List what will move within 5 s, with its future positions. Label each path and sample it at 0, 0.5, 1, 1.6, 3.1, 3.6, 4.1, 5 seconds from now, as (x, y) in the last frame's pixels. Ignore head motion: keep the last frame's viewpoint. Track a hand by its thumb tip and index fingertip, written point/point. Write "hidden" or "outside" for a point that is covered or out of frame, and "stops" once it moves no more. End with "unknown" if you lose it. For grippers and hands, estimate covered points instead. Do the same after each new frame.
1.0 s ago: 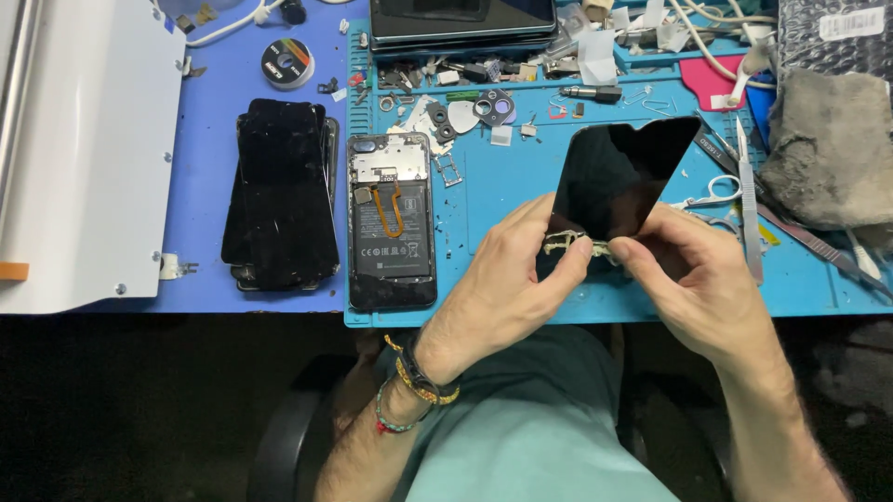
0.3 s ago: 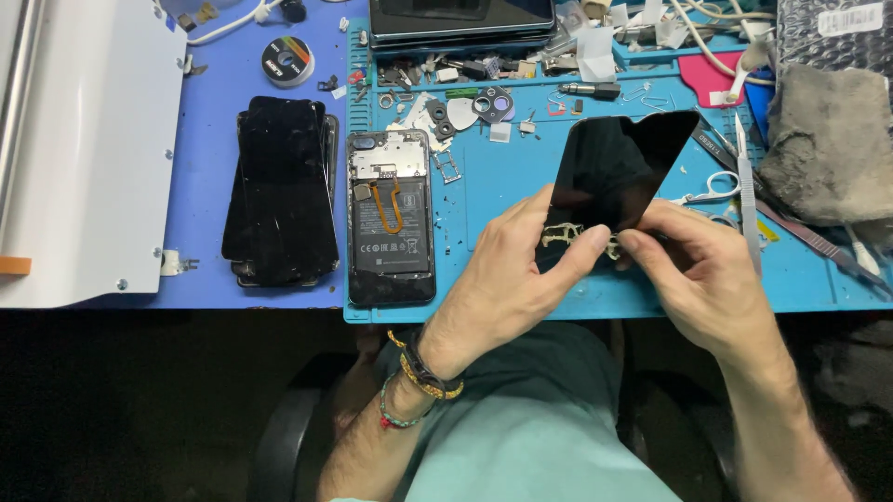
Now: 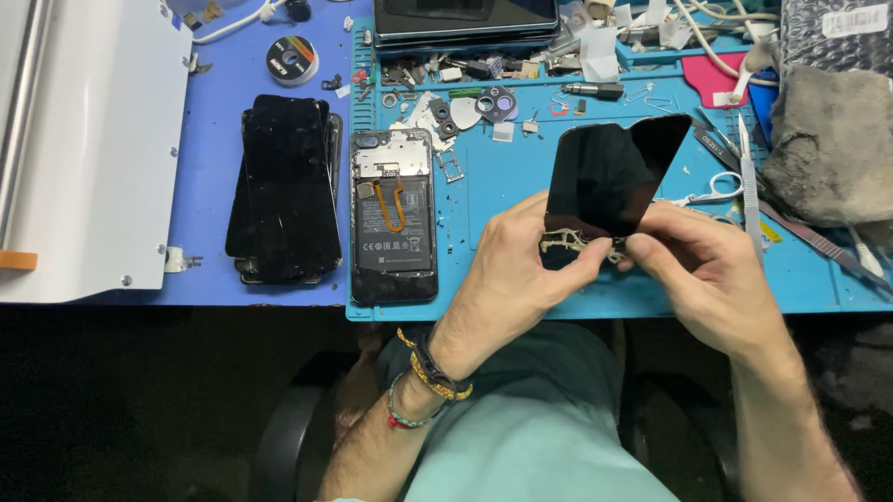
black notched phone screen panel: (610, 176) (613, 165) (602, 172) (601, 157) (600, 164) stops
left hand: (604, 243)/(602, 235) (596, 223)/(577, 221) (583, 245)/(557, 232) (575, 227)/(555, 195) (580, 228)/(548, 222) (568, 236)/(547, 205) (558, 240)/(544, 196) (562, 236)/(544, 195)
right hand: (636, 235)/(620, 243) (622, 238)/(618, 235) (615, 235)/(636, 255) (608, 222)/(627, 235) (589, 237)/(587, 227) (580, 235)/(585, 231) (584, 227)/(585, 224) (576, 237)/(578, 225)

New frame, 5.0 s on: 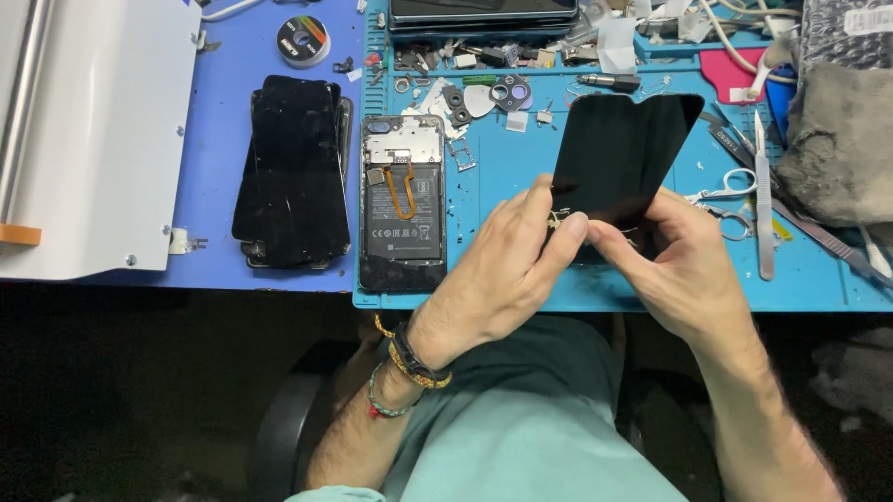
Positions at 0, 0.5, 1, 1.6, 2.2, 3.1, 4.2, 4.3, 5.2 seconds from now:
left hand: (576, 225)/(557, 184) (571, 239)/(555, 184) (577, 238)/(555, 179) (578, 233)/(553, 180) (587, 236)/(549, 177) (580, 240)/(558, 179) (582, 209)/(536, 224) (574, 209)/(534, 227) (569, 205)/(545, 229)
right hand: (588, 227)/(590, 215) (593, 228)/(595, 220) (595, 236)/(590, 216) (594, 238)/(592, 230) (599, 238)/(595, 233) (609, 235)/(608, 234) (609, 211)/(635, 226) (608, 210)/(636, 237) (616, 214)/(643, 241)

